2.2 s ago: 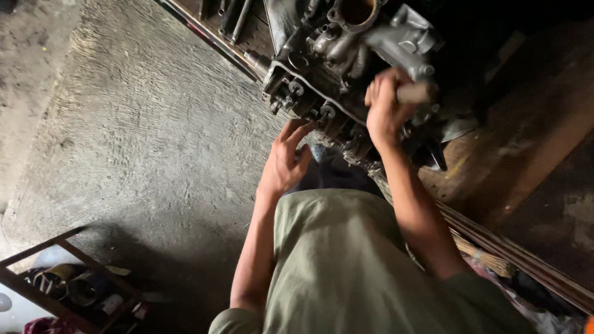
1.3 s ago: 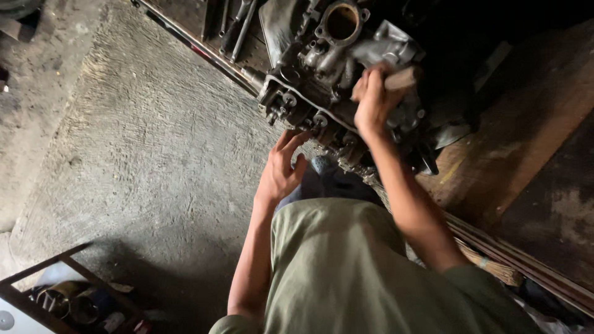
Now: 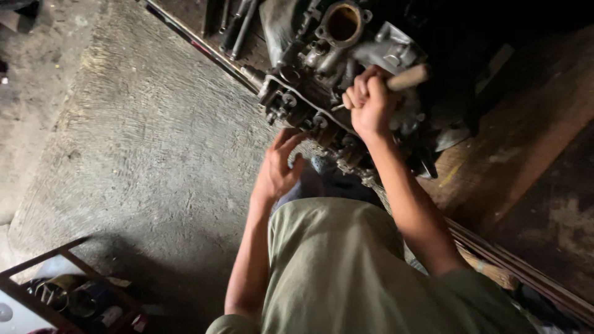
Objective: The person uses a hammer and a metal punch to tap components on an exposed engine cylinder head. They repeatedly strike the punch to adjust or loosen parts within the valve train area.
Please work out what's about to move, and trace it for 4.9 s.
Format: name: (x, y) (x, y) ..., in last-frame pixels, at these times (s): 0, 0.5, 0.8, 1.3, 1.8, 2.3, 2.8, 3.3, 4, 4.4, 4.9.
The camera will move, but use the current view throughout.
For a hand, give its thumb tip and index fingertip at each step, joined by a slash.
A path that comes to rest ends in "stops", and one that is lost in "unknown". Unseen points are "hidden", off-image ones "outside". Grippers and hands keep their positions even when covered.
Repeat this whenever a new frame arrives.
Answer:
wooden-handled brush with metal ferrule: (386, 85) (397, 91) (383, 90) (385, 86) (366, 73) (368, 74) (379, 66) (371, 67) (374, 72) (403, 112) (419, 157)
left hand: (298, 157)/(308, 131) (297, 157)/(308, 133) (297, 156)/(308, 133) (295, 157)/(306, 136) (300, 160)/(311, 134) (303, 160)/(314, 135) (305, 162)/(321, 132) (306, 162)/(323, 137) (303, 159)/(318, 134) (299, 158)/(313, 133) (302, 158)/(313, 132)
right hand: (368, 76)/(368, 90) (373, 87)/(376, 99) (361, 84)/(361, 91) (360, 86)/(366, 100) (350, 73)/(354, 92) (351, 69)/(354, 89) (361, 69)/(363, 79) (360, 59)/(361, 80) (363, 63)/(363, 82) (386, 97)/(384, 110) (413, 145)/(409, 152)

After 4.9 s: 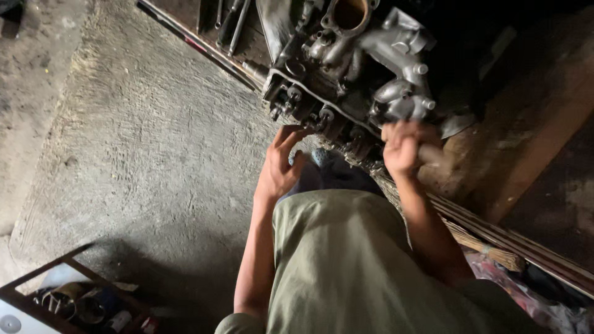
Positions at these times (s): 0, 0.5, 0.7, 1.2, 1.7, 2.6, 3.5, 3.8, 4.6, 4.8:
wooden-handled brush with metal ferrule: (418, 148) (410, 157) (413, 159) (418, 98) (387, 56) (344, 45) (409, 112) (399, 111) (411, 100) (401, 113)
left hand: (299, 156)/(309, 129) (301, 155)/(315, 130) (302, 156)/(316, 130) (294, 157)/(305, 132) (294, 156)/(307, 132) (290, 158)/(299, 136) (298, 160)/(308, 136) stops
right hand: (411, 136)/(407, 144) (395, 136)/(392, 147) (390, 138)/(388, 149) (390, 97)/(388, 113) (360, 65)/(364, 80) (326, 49)/(340, 69) (394, 111)/(394, 122) (383, 106)/(384, 119) (387, 96)/(387, 110) (386, 101)/(382, 108)

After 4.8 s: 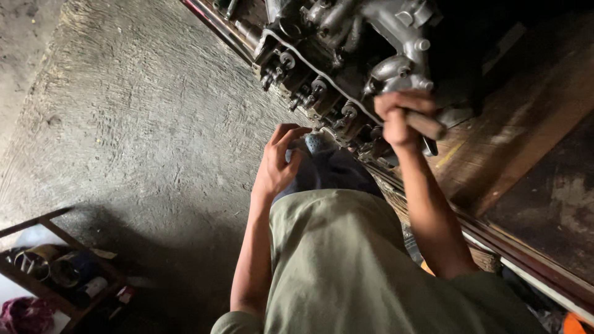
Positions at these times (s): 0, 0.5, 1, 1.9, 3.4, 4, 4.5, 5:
wooden-handled brush with metal ferrule: (409, 118) (402, 123) (442, 132) (435, 120) (463, 111) (459, 119) (397, 92) (387, 106)
left hand: (296, 151)/(308, 130) (297, 149)/(309, 126) (293, 150)/(307, 127) (294, 149)/(307, 125) (290, 136)/(304, 117) (287, 136)/(299, 121) (288, 131)/(294, 117) (283, 128)/(293, 111)
right hand: (395, 104)/(390, 110) (388, 109)/(385, 120) (411, 115)/(409, 128) (409, 104)/(404, 114) (441, 90)/(452, 84) (444, 117)/(443, 102) (381, 84)/(379, 81) (376, 99)/(370, 99)

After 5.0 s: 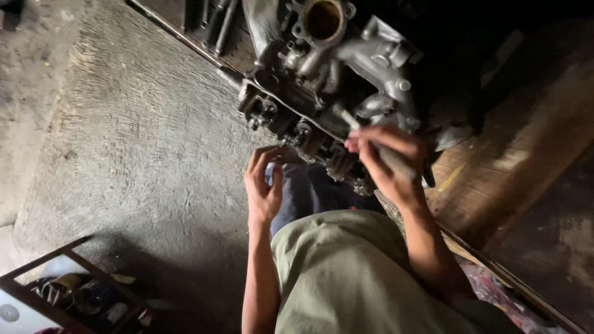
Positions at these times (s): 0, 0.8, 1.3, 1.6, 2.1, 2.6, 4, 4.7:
wooden-handled brush with metal ferrule: (371, 141) (359, 157) (365, 155) (372, 151) (358, 147) (354, 165) (352, 153) (358, 142)
left hand: (274, 163)/(283, 146) (278, 164)/(288, 145) (276, 165)/(285, 149) (277, 167)/(286, 151) (279, 167)/(291, 151) stops
right hand: (360, 135)/(354, 135) (350, 150)/(347, 151) (350, 154)/(350, 156) (354, 149)/(352, 152) (345, 144)/(344, 149) (345, 157)/(347, 162) (340, 146)/(339, 151) (342, 142)/(342, 148)

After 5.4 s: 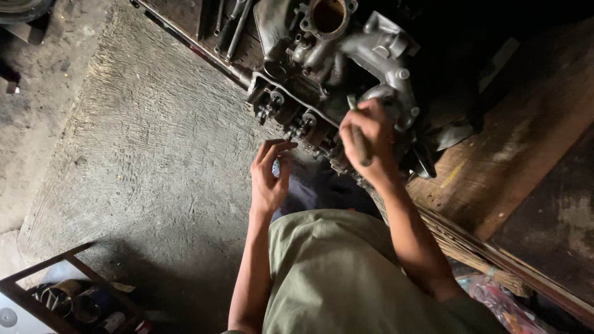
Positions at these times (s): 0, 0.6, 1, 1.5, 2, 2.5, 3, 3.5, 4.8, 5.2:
wooden-handled brush with metal ferrule: (357, 130) (340, 147) (342, 147) (359, 137) (361, 117) (347, 135) (353, 135) (362, 122) (379, 133) (373, 144)
left hand: (282, 161)/(293, 145) (281, 161)/(292, 143) (282, 161)/(293, 143) (280, 159)/(291, 143) (277, 162)/(286, 146) (272, 161)/(281, 145) (277, 160)/(286, 143) (280, 160)/(290, 143) (276, 156)/(286, 140) (277, 151)/(288, 135)
right hand: (340, 129)/(343, 135) (329, 144)/(334, 150) (334, 141)/(338, 146) (345, 134)/(347, 139) (348, 117)/(351, 124) (334, 130)/(338, 134) (342, 131)/(346, 134) (350, 125)/(354, 129) (366, 126)/(367, 134) (358, 140)/(361, 140)

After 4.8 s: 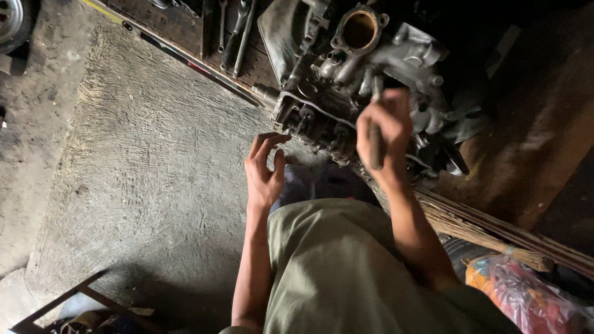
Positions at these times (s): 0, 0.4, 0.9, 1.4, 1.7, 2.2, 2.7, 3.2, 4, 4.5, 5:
wooden-handled brush with metal ferrule: (376, 122) (371, 133) (372, 131) (359, 148) (369, 131) (357, 150) (378, 123) (371, 134) (363, 155) (380, 135) (363, 134)
left hand: (278, 154)/(286, 138) (277, 149)/(287, 132) (277, 145)/(286, 127) (275, 147)/(285, 131) (275, 148)/(284, 134) (275, 145)/(284, 132) (275, 140)/(285, 129) (273, 140)/(282, 129) (272, 141)/(282, 131) (272, 137)/(280, 126) (267, 138)/(275, 128)
right hand: (363, 116)/(364, 124) (356, 131)/(358, 131) (357, 127)/(359, 135) (351, 135)/(351, 140) (354, 125)/(355, 128) (347, 138)/(350, 146) (359, 118)/(359, 130) (359, 116)/(359, 128) (352, 138)/(354, 145) (367, 122)/(365, 131) (354, 125)/(356, 134)

